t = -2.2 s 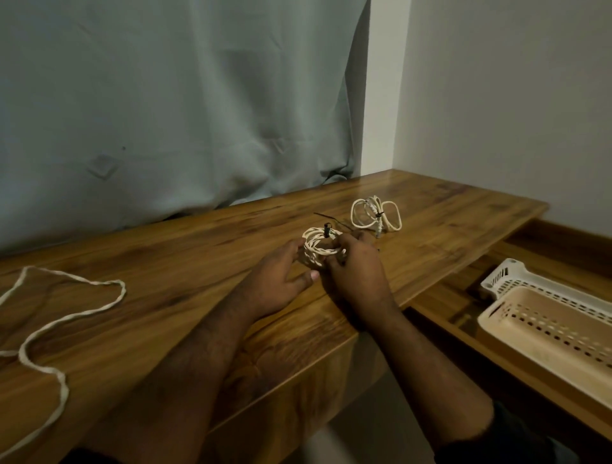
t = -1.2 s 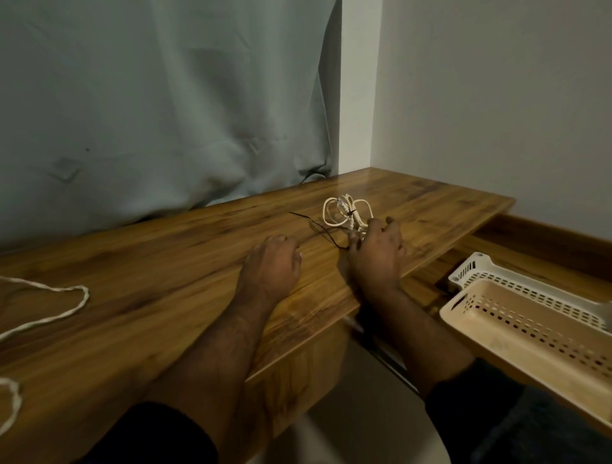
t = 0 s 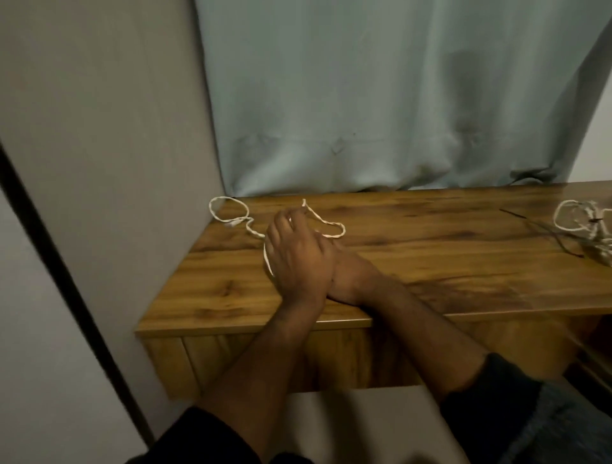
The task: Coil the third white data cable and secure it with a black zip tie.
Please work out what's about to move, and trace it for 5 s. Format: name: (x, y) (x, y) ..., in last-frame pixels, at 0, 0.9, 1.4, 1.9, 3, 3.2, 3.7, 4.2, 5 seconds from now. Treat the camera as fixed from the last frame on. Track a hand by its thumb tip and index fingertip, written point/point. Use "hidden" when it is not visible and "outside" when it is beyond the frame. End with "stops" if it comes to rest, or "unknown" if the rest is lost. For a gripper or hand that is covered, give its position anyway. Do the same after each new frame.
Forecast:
twisted white data cable: (263, 232) (363, 225) (363, 222) (367, 233) (367, 249) (358, 247) (353, 265) (357, 254) (340, 248)
left hand: (315, 237)/(302, 218) (376, 226)/(366, 239) (382, 229)/(370, 232) (344, 211)/(335, 199) (381, 194)/(385, 194) (375, 203)/(373, 198) (384, 220)/(385, 179) (385, 196)/(387, 199) (368, 183)/(372, 195)
right hand: (307, 272)/(303, 247) (405, 226)/(402, 205) (372, 221)/(373, 224) (406, 195)/(408, 204) (392, 196)/(392, 208) (391, 199)/(387, 206) (381, 208)/(384, 192) (389, 198)/(383, 193) (380, 200)/(373, 208)

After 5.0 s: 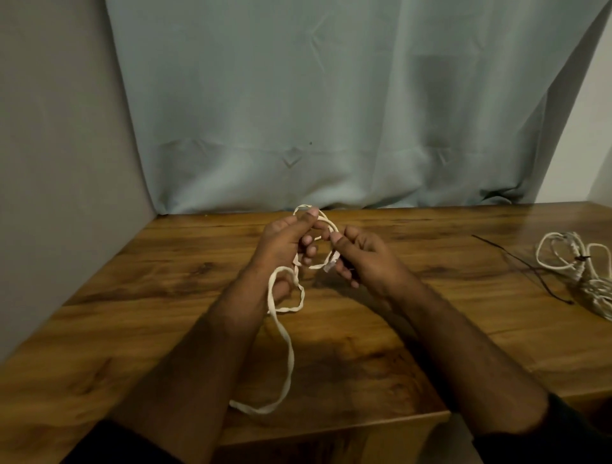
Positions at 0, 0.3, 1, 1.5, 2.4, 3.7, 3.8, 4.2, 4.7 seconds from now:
twisted white data cable: (298, 273) (306, 264) (311, 245) (339, 267) (340, 258) (322, 242) (325, 242) (322, 235) (301, 204)
left hand: (319, 210)/(324, 227) (336, 210)/(344, 219) (288, 196)/(317, 219) (347, 244)/(357, 241) (338, 217)/(341, 218) (326, 217)/(331, 221) (338, 227)/(349, 229) (312, 213)/(321, 219) (284, 189)/(291, 196)
right hand: (334, 234)/(323, 245) (344, 227)/(339, 240) (354, 229)/(349, 244) (359, 241)/(351, 249) (338, 241)/(331, 247) (356, 216)/(352, 239) (360, 216)/(356, 240) (351, 218)/(340, 245) (291, 289)/(294, 260)

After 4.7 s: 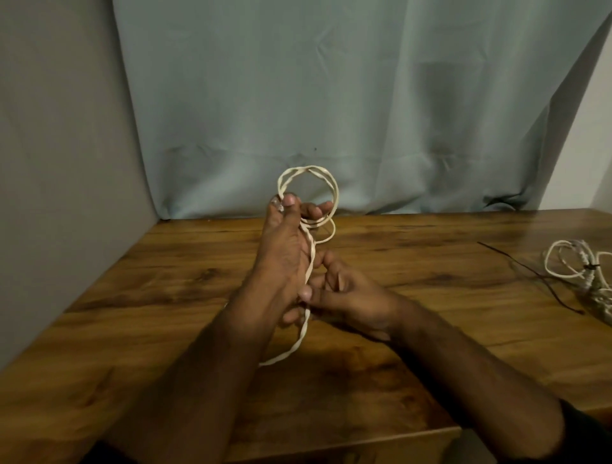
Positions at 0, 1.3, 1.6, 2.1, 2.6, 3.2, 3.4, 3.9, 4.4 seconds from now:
twisted white data cable: (308, 210) (350, 231) (342, 240) (331, 241) (325, 243) (321, 237) (296, 216) (359, 277) (310, 240)
left hand: (291, 195)/(298, 202) (353, 234)/(355, 238) (351, 229)/(353, 244) (342, 244)/(344, 256) (358, 268)/(359, 236) (362, 244)/(335, 200) (320, 199)/(302, 175) (387, 304)/(412, 298) (360, 242)/(356, 241)
right hand: (298, 297)/(300, 267) (364, 232)/(345, 237) (342, 240)/(328, 251) (368, 231)/(361, 220) (362, 227)/(361, 248) (353, 226)/(353, 257) (323, 258)/(324, 287) (355, 269)/(358, 263) (346, 255)/(353, 276)

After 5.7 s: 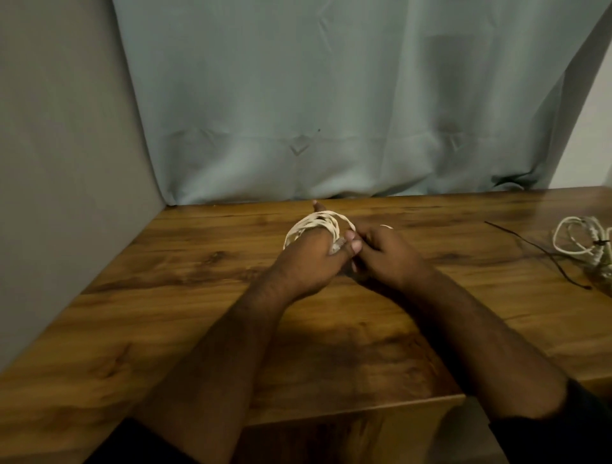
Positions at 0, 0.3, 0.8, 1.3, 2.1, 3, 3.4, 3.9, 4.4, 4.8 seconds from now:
twisted white data cable: (318, 226) (287, 202) (357, 246) (346, 251) (336, 249) (339, 249) (362, 255) (480, 264) (478, 249) (474, 249)
black zip tie: (540, 249) (540, 249) (540, 249) (540, 249) (540, 249) (540, 249) (540, 249) (540, 249) (516, 231) (530, 226)
left hand: (359, 239)/(349, 249) (327, 184)/(335, 201) (384, 258)/(419, 245) (365, 254)/(387, 261) (324, 201)/(374, 237) (359, 215)/(353, 234) (360, 231)/(365, 242) (476, 238)/(484, 251) (468, 225)/(474, 232) (467, 222)/(470, 231)
right hand: (345, 235)/(345, 252) (320, 271)/(327, 275) (330, 270)/(325, 236) (372, 231)/(353, 208) (350, 221)/(340, 211) (355, 211)/(343, 234) (366, 222)/(361, 237) (496, 232)/(474, 250) (525, 254)/(535, 252) (517, 237)/(514, 236)

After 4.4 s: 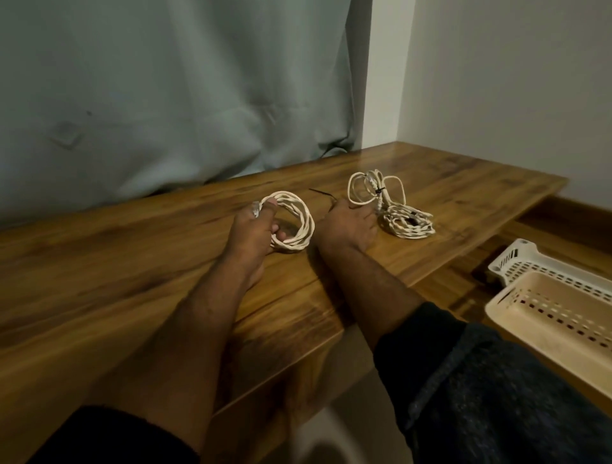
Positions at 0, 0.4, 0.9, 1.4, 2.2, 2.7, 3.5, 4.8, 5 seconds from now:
twisted white data cable: (286, 221) (283, 222) (255, 212) (269, 218) (268, 206) (289, 224) (294, 225) (290, 259) (290, 258)
black zip tie: (325, 193) (330, 188) (289, 150) (311, 137) (298, 152) (317, 171) (295, 175) (271, 190) (272, 193)
left hand: (273, 199)/(278, 205) (270, 197)/(275, 205) (244, 193)/(257, 201) (259, 198)/(274, 200) (260, 180)/(267, 189) (294, 195)/(296, 196) (297, 211)/(296, 188) (304, 225)/(295, 214) (309, 225)/(281, 201)
right hand: (330, 213)/(340, 210) (319, 200)/(319, 200) (294, 184)/(298, 171) (284, 190)/(278, 188) (273, 206)/(276, 203) (307, 181)/(295, 189) (287, 186)/(270, 193) (270, 207)/(262, 208) (270, 210)/(263, 213)

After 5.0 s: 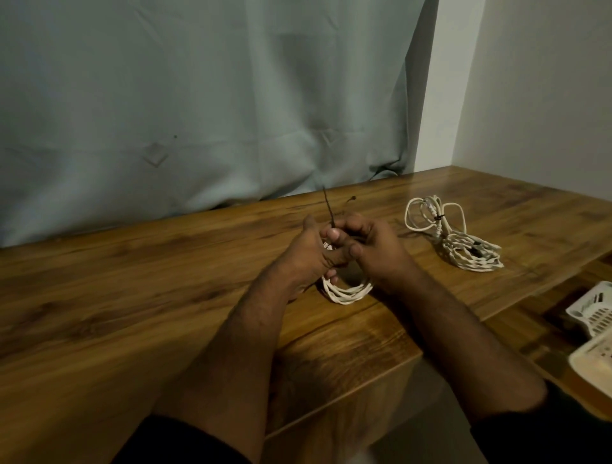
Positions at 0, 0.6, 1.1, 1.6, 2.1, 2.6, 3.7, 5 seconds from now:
twisted white data cable: (345, 280) (353, 265) (347, 271) (350, 260) (346, 261) (344, 262) (313, 238) (335, 245)
black zip tie: (332, 215) (368, 198) (356, 198) (366, 195) (369, 194) (369, 191) (289, 201) (325, 192)
left hand: (369, 249)/(338, 222) (351, 219)/(355, 231) (350, 223)/(346, 210) (344, 215)/(351, 221) (370, 236)/(362, 220) (361, 238)/(359, 233) (311, 205)/(313, 208) (345, 216)/(350, 211)
right hand: (330, 231)/(323, 234) (358, 206)/(350, 214) (352, 213)/(342, 214) (358, 210)/(348, 209) (359, 208)/(352, 208) (363, 200)/(359, 207) (325, 232)/(321, 221) (339, 232)/(343, 230)

